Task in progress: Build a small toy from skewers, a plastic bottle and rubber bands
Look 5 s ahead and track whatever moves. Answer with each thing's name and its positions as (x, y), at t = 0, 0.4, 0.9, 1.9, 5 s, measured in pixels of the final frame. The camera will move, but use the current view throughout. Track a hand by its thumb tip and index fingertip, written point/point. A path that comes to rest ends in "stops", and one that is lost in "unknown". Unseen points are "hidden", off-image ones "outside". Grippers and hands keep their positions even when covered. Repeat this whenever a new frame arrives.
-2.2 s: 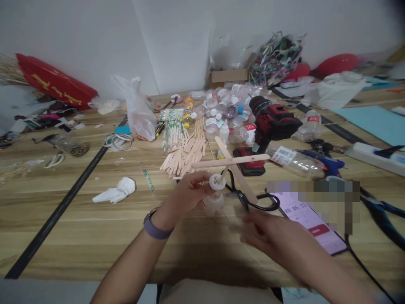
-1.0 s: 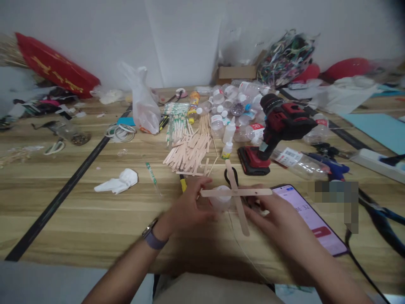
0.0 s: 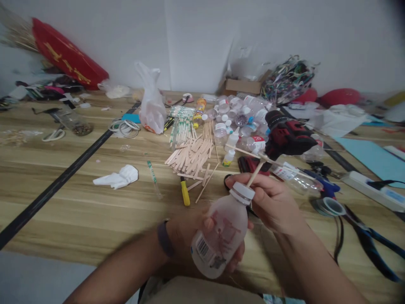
small plastic bottle with red label: (221, 234) (226, 213) (226, 214) (225, 211) (222, 200)
wooden cross propeller on skewer with cap: (263, 160) (259, 153) (247, 150) (244, 151) (229, 165)
left hand: (215, 224)/(249, 231) (243, 225)/(235, 212) (237, 214)/(235, 208) (235, 202)/(235, 206) (211, 187)/(231, 202)
right hand: (252, 187)/(234, 179) (259, 187)/(238, 167) (237, 172)/(230, 164) (243, 168)/(228, 163) unknown

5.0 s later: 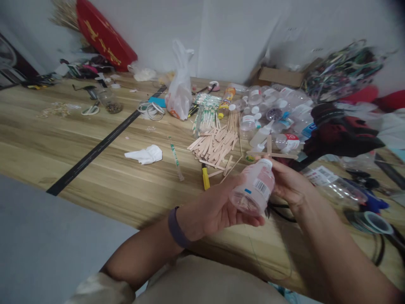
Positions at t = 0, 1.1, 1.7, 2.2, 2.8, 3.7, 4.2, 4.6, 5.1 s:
small plastic bottle with red label: (254, 189) (256, 201) (252, 203) (255, 203) (252, 210) (254, 214) (256, 211) (248, 199) (232, 164)
wooden cross propeller on skewer with cap: (269, 155) (281, 145) (279, 151) (280, 150) (277, 154) (286, 160) (288, 165) (263, 146) (208, 118)
left hand: (243, 175)/(264, 193) (257, 216)/(261, 189) (256, 223)/(259, 196) (257, 219)/(262, 198) (252, 222)/(261, 206) (259, 235)/(263, 209) (267, 237)/(267, 206) (252, 206)/(253, 191) (235, 163)/(230, 158)

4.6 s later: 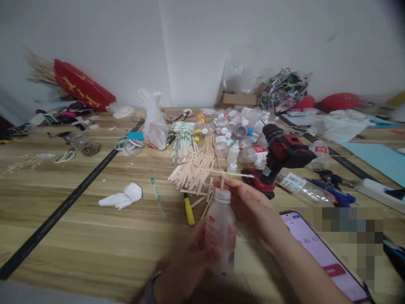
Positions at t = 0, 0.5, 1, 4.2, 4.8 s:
small plastic bottle with red label: (221, 234) (202, 197) (207, 206) (218, 247) (215, 243)
wooden cross propeller on skewer with cap: (223, 175) (173, 156) (179, 156) (175, 199) (168, 209)
left hand: (222, 245)/(227, 221) (202, 198)/(202, 188) (210, 212)/(208, 198) (182, 222)/(198, 213) (183, 232)/(199, 220)
right hand: (238, 184)/(222, 181) (215, 226)/(214, 227) (217, 224)/(215, 241) (222, 247)/(218, 240) (236, 243)/(220, 246)

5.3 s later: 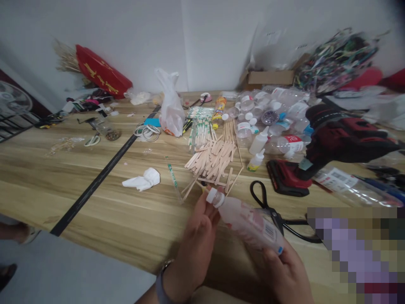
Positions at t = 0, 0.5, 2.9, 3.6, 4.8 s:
small plastic bottle with red label: (249, 224) (249, 226) (233, 244) (198, 219) (212, 249)
wooden cross propeller on skewer with cap: (197, 181) (195, 186) hidden (163, 170) (197, 180)
left hand: (204, 210)/(215, 190) (214, 197)/(215, 192) unknown
right hand: (262, 242)/(257, 222) (263, 241)/(252, 226) (236, 267)/(222, 270) (245, 257)/(240, 279) (253, 269)/(259, 295)

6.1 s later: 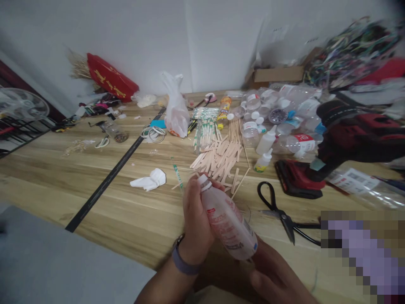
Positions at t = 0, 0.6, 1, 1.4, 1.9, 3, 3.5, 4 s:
small plastic bottle with red label: (228, 223) (236, 227) (239, 229) (242, 232) (239, 228) (240, 216) (236, 203) (223, 200)
wooden cross propeller on skewer with cap: (195, 173) (201, 177) (199, 181) (202, 183) (201, 183) (210, 169) (215, 160) (211, 154)
left hand: (198, 176)/(208, 179) (201, 183)/(214, 181) (201, 183)/(211, 178) (201, 186)/(221, 192) (208, 185)/(217, 183) (214, 183)/(229, 179) (255, 223)/(244, 202) (239, 219)/(232, 204)
right hand: (246, 265)/(221, 238) (242, 258)/(228, 236) (248, 252)/(230, 228) (255, 258)/(232, 235) (247, 250)/(232, 231) (248, 237)/(242, 256) (243, 233)/(229, 228) (240, 240)/(240, 257)

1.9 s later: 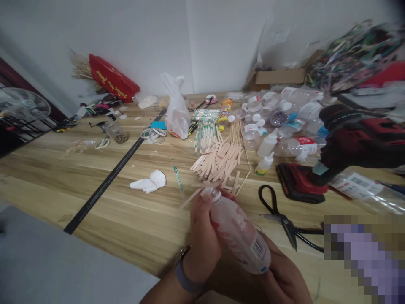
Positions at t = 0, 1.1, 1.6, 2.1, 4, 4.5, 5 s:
small plastic bottle with red label: (240, 234) (241, 222) (237, 208) (224, 205) hidden (221, 229) (228, 233)
wooden cross propeller on skewer with cap: (202, 187) (210, 174) (216, 163) (212, 157) (275, 157) (236, 179) (238, 180)
left hand: (208, 190)/(218, 187) (215, 187)/(230, 183) (257, 230)/(245, 207) (240, 225)/(233, 209) unknown
right hand: (248, 257)/(232, 237) (250, 244)/(243, 263) (245, 239)/(230, 234) (241, 246)/(241, 263) (274, 143)/(278, 151) (235, 185)/(233, 183) (259, 214)/(241, 202)

